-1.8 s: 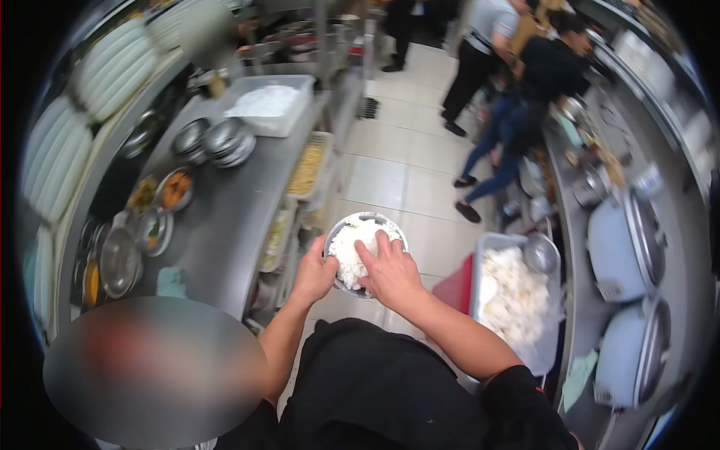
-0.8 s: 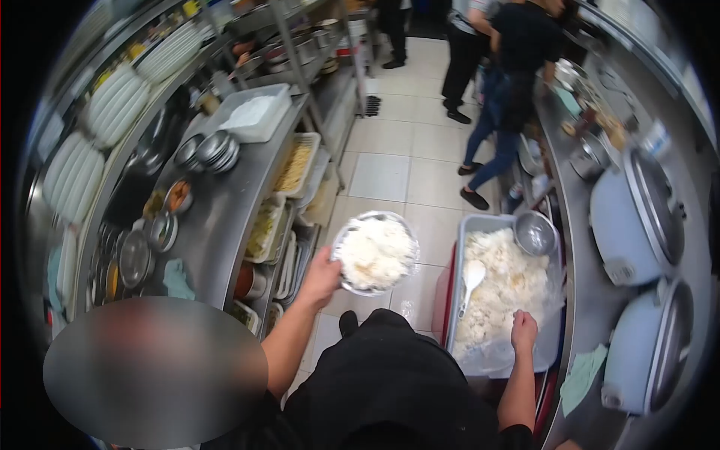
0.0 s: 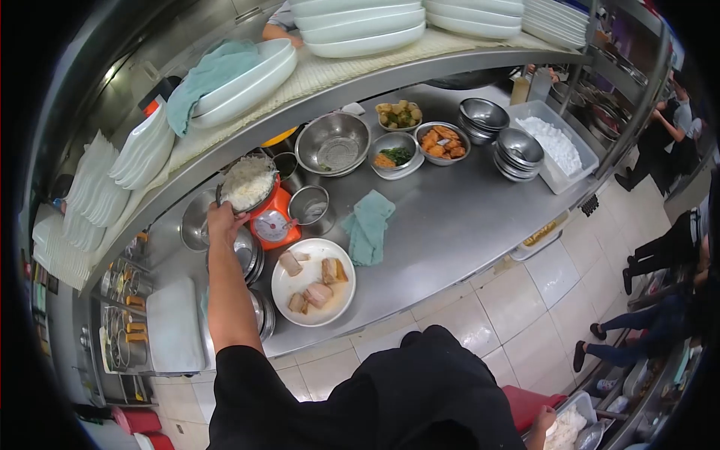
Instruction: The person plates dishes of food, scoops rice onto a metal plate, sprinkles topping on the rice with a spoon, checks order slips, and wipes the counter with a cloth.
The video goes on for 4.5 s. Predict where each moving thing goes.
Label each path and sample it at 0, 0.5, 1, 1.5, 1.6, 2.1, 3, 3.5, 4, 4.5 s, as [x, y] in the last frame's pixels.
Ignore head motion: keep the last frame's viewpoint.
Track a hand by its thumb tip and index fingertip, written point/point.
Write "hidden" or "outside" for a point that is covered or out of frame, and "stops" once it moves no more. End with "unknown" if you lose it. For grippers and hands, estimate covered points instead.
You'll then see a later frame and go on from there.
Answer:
metal plate of rice: [248, 183] [250, 188] [252, 200] [260, 190] [259, 184] [305, 211] [348, 244] [360, 263] [404, 315] [481, 372]
white dish of fried tofu: [398, 115] [398, 115] hidden hidden hidden hidden [448, 142] [480, 275] outside hidden
left hand: [230, 203]/[229, 198] [229, 205]/[226, 201] [228, 205]/[231, 206] [242, 196]/[241, 196] [243, 192]/[238, 191] [282, 232]/[275, 223] [318, 256]/[321, 240] [329, 260]/[340, 245] [354, 309]/[380, 292] [435, 372]/[464, 350]
right hand: [544, 406]/[545, 408] [556, 323]/[553, 328] [471, 177]/[473, 178] [447, 103]/[448, 100] [443, 103]/[444, 101] [435, 103]/[436, 103] [471, 152]/[471, 154] [498, 307]/[494, 303] outside unknown

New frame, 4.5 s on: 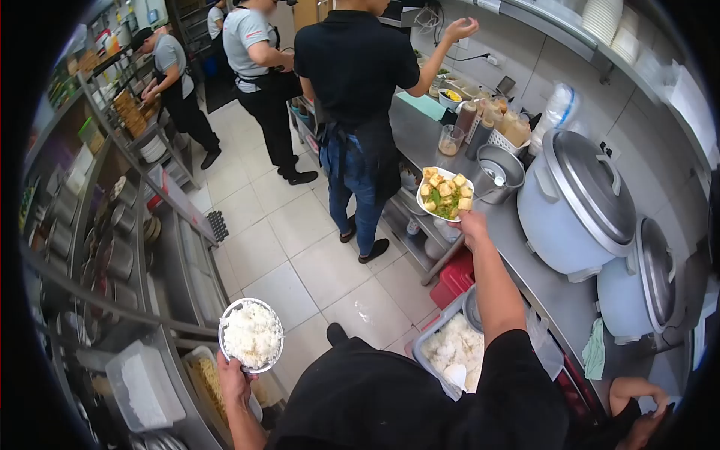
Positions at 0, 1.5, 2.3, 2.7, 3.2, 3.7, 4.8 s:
metal plate of rice: [251, 335] [274, 303] [277, 302] [273, 300] [257, 291] [150, 306] hidden
white dish of fried tofu: [446, 193] [439, 173] [438, 175] [439, 176] [439, 176] hidden hidden
left hand: [239, 359]/[235, 342] [263, 327]/[256, 313] [265, 325]/[261, 315] [264, 323]/[259, 312] [249, 319]/[239, 308] [152, 337]/[138, 327] unknown
right hand: [457, 211]/[454, 210] [436, 193]/[440, 191] [436, 192]/[437, 191] [440, 191]/[439, 192] [361, 260]/[352, 245] [183, 309]/[172, 290] unknown

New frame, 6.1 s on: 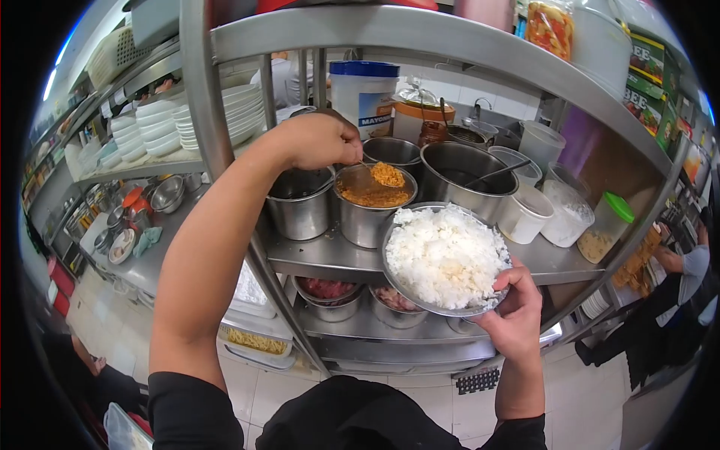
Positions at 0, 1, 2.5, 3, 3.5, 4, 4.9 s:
metal plate of rice: [447, 259] [446, 258] [447, 259] [448, 259] [448, 261] [439, 281] [138, 318]
metal topping spoon: [374, 170] hidden hidden [378, 178] [417, 186] hidden hidden
left hand: [355, 157]/[352, 155] [361, 190]/[361, 187] [365, 182]/[366, 181] [357, 164]/[359, 163] [380, 178]/[379, 171] [355, 196]/[358, 178] [125, 329]/[132, 327]
right hand: [466, 314]/[495, 286] [466, 312]/[496, 287] [465, 315]/[496, 283] [467, 317]/[498, 285] [469, 319]/[498, 287] [461, 330]/[492, 316] [154, 341]/[152, 320]

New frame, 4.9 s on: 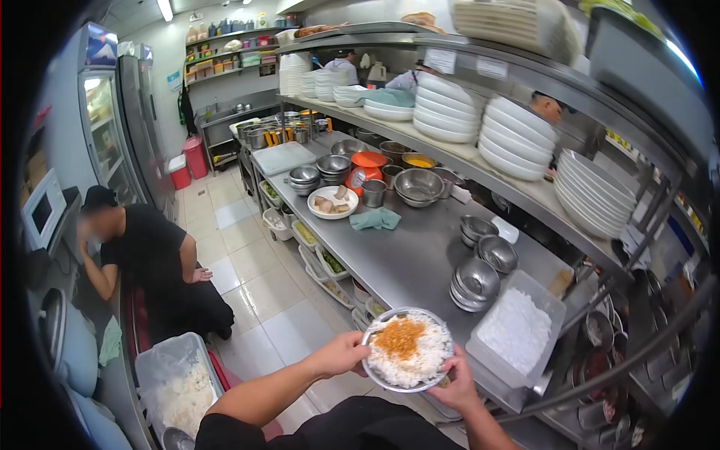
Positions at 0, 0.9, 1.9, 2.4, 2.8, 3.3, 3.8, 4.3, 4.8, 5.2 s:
metal plate of rice: [407, 350] [233, 237] [256, 162] [268, 146] [275, 143] [284, 135] [303, 131] [311, 136] stops
white oval plate: [524, 116] [524, 116] [430, 62] [377, 59] [308, 91] [279, 128] [307, 135] [326, 147] stops
left hand: [371, 351]/[378, 349] [217, 256]/[223, 252] [242, 176]/[244, 174] [256, 151]/[259, 152] [264, 147]/[269, 147] [275, 140]/[277, 141] [295, 135]/[297, 137] [306, 138]/[307, 140] [293, 136]/[296, 139] [312, 173]/[315, 179]
right hand: [419, 386]/[442, 367] [368, 91]/[375, 84] [411, 69]/[409, 61] [353, 71]/[349, 65] [288, 99]/[286, 95] [273, 133]/[274, 130] [301, 139]/[303, 136] [316, 151]/[318, 151] [295, 141]/[297, 142] [279, 203]/[273, 209]

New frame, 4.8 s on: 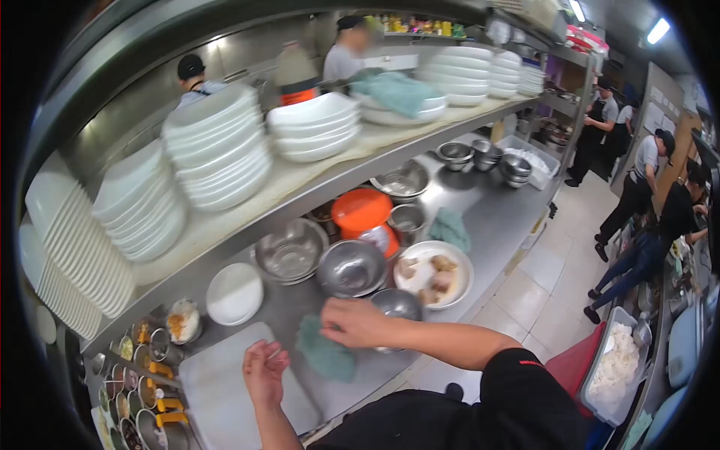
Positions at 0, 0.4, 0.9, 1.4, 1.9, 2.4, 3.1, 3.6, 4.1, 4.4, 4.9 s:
large paper order slip: [497, 30] [497, 30] [497, 30] [497, 30] [506, 48] [504, 80] [513, 99] [529, 104] [540, 106] [547, 119] hidden
small paper order slip: [520, 36] [520, 36] [520, 36] [520, 36] [509, 36] [510, 76] [528, 96] [552, 102] [540, 111] [552, 117] hidden
left hand: [256, 351]/[263, 344] [507, 242]/[508, 242] [518, 101]/[512, 92] [508, 35]/[499, 36] [510, 53]/[502, 53] [513, 84]/[502, 80] [516, 104]/[512, 101] [533, 109]/[527, 107] [541, 110]/[536, 109] [544, 123]/[537, 125] [518, 197]/[513, 205]
right hand: [326, 332]/[331, 326] [560, 272]/[564, 279] [566, 156]/[563, 141] [536, 72]/[534, 66] [520, 39]/[512, 43] [517, 82]/[510, 78] [530, 100]/[522, 97] [552, 105]/[548, 102] [545, 114]/[540, 108] [548, 117]/[548, 112] [527, 61]/[525, 60]

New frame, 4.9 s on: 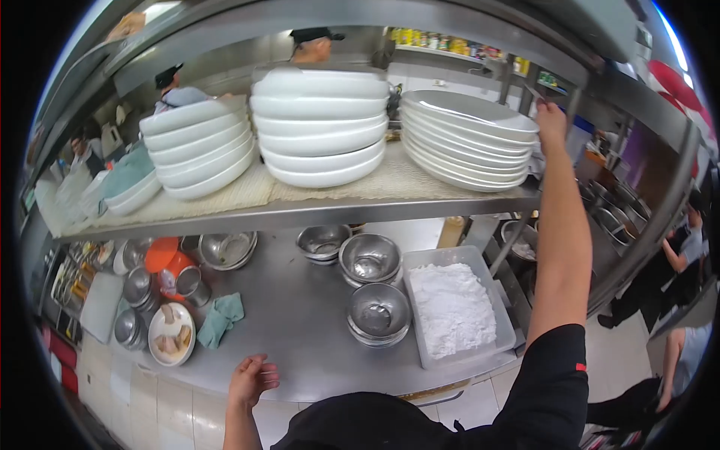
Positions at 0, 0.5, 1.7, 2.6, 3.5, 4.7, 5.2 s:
green wiping cloth: [221, 319] [221, 319] [221, 319] [256, 354] [273, 347] hidden hidden
steel mixing bowl: [323, 240] [323, 240] [188, 278] [252, 284] [300, 302] hidden hidden
left hand: [258, 357]/[264, 358] [278, 282]/[282, 284] [173, 297]/[172, 289] [231, 289]/[234, 289] [340, 225]/[345, 229] [486, 388]/[495, 389] unknown
right hand: [537, 102]/[538, 101] [532, 128]/[531, 134] [272, 361]/[277, 345] [252, 375]/[253, 358] [339, 375]/[353, 364] [429, 444]/[440, 438] unknown

